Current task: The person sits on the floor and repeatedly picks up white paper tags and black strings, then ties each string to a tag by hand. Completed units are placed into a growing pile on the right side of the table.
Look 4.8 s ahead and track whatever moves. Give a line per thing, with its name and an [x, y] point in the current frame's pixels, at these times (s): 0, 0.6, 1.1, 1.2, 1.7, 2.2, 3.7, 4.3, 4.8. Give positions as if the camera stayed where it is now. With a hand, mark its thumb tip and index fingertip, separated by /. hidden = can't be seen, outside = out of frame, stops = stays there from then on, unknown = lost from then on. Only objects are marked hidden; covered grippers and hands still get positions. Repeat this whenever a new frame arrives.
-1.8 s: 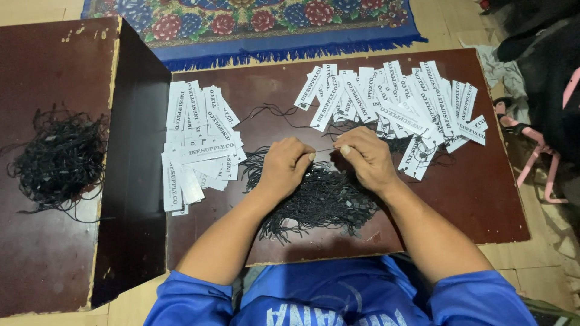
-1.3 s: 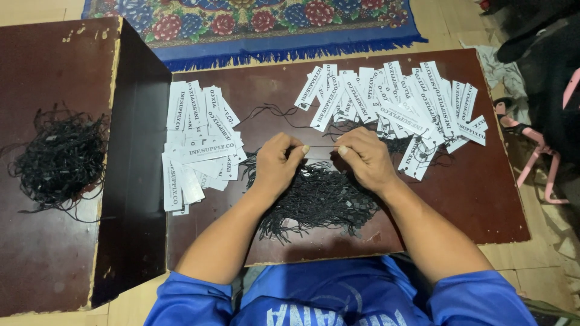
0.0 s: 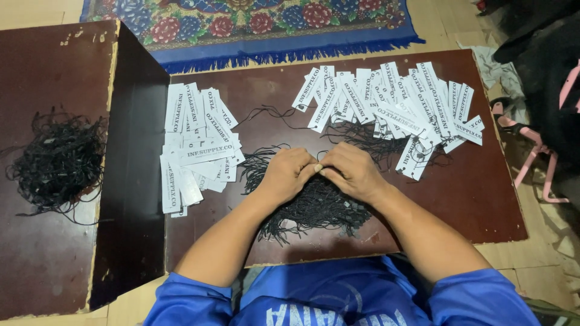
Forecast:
white paper tag: hidden hidden hidden hidden hidden hidden [207, 100] [259, 123] [305, 161]
left hand: [319, 166]/[316, 168] [320, 165]/[317, 168] [320, 166]/[316, 169] [319, 164]/[316, 169] [318, 164]/[315, 165] [278, 136]/[274, 133] [201, 121]/[196, 116] [258, 134]/[255, 134] [305, 157]/[303, 151]
right hand: [319, 170]/[319, 168] [323, 166]/[324, 169] [321, 166]/[322, 168] [323, 165]/[324, 168] [322, 165]/[323, 167] [321, 164]/[323, 166] [322, 161]/[324, 163] stops

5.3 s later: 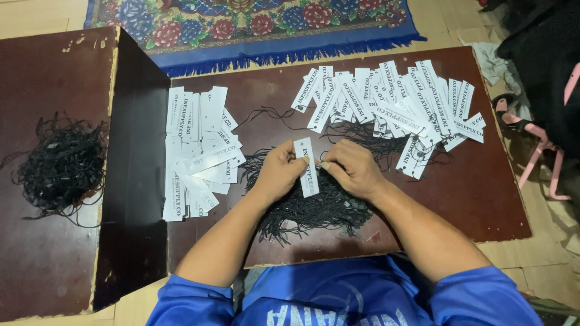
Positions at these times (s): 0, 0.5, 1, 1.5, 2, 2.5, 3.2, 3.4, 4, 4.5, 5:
white paper tag: [306, 168] [303, 170] [304, 164] [307, 165] [308, 163] [313, 164] [314, 166] stops
left hand: [308, 161]/[310, 157] [309, 161]/[309, 155] [302, 147]/[314, 145] [306, 153]/[316, 150] [303, 151]/[317, 147] [318, 159]/[322, 147] [315, 158]/[324, 149] [316, 161]/[324, 150] stops
right hand: [323, 161]/[323, 166] [322, 160]/[324, 166] [323, 159]/[325, 164] [323, 159]/[324, 163] [324, 159]/[325, 162] [325, 157]/[328, 161] [325, 155]/[330, 159] [328, 154]/[331, 158] [323, 159]/[328, 162] [327, 153]/[332, 158] [326, 154]/[331, 158]

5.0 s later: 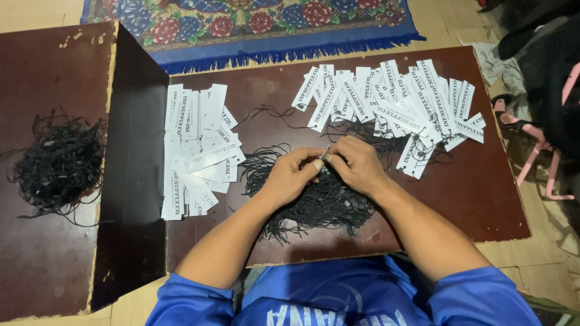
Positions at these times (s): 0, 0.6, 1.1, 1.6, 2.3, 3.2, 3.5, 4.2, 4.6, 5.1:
white paper tag: [318, 165] [320, 163] [319, 163] [320, 163] [320, 163] [317, 168] [315, 172] [310, 184] [305, 190] [303, 186]
left hand: [319, 162]/[324, 152] [320, 163]/[324, 153] [320, 164]/[325, 153] [320, 164]/[324, 153] [319, 163]/[325, 152] [319, 167]/[326, 149] [321, 169]/[326, 150] [316, 160]/[323, 159] [316, 161]/[318, 166] [317, 163]/[319, 167]
right hand: [327, 153]/[331, 158] [326, 154]/[331, 158] [328, 153]/[332, 157] [328, 154]/[333, 158] [329, 153]/[333, 159] [328, 153]/[329, 157] [330, 151]/[332, 156] [324, 160]/[326, 165] [323, 164]/[323, 163] [323, 163]/[320, 162]

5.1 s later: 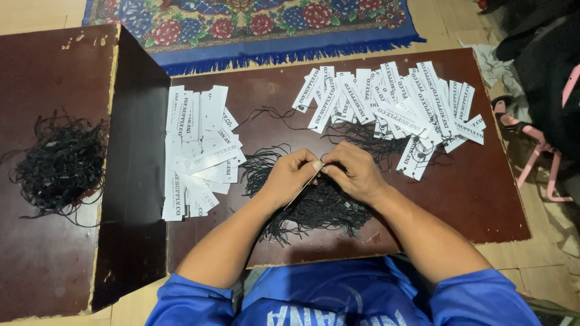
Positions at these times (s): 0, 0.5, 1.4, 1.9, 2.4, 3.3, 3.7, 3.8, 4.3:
white paper tag: [304, 187] [303, 188] [304, 193] [330, 124] [331, 120] [321, 126] [327, 123] [331, 118] [358, 95]
black string: [323, 162] [322, 162] [319, 165] [309, 138] [306, 134] [317, 153] [318, 152] [320, 146] [329, 135]
left hand: [318, 164]/[320, 168] [317, 163]/[318, 169] [317, 163]/[320, 171] [269, 133]/[275, 135] [267, 130]/[270, 135] [303, 152]/[297, 155] [298, 157]/[294, 153] [300, 152]/[295, 154] [296, 145]/[296, 143]
right hand: [324, 164]/[321, 163] [325, 163]/[323, 161] [321, 167]/[319, 168] [346, 141]/[345, 143] [351, 136]/[353, 138] [337, 147]/[338, 149] [343, 141]/[346, 143] [346, 139]/[347, 141] [373, 122]/[375, 120]

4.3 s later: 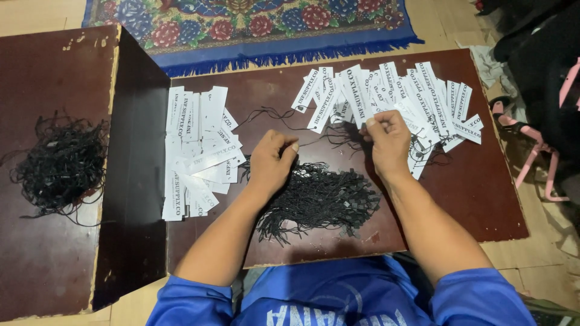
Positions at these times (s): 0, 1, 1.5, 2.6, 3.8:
white paper tag: [357, 96] [371, 96] stops
black string: hidden hidden [318, 163] [322, 159] [310, 149]
left hand: [295, 146]/[296, 143] [301, 150]/[301, 145] [303, 152]/[304, 147] [310, 162]/[310, 160] [286, 144]/[285, 143]
right hand: [371, 122]/[374, 121] [331, 158]/[330, 157] [327, 166]/[335, 164] [338, 152]/[332, 155] [335, 150]/[341, 160]

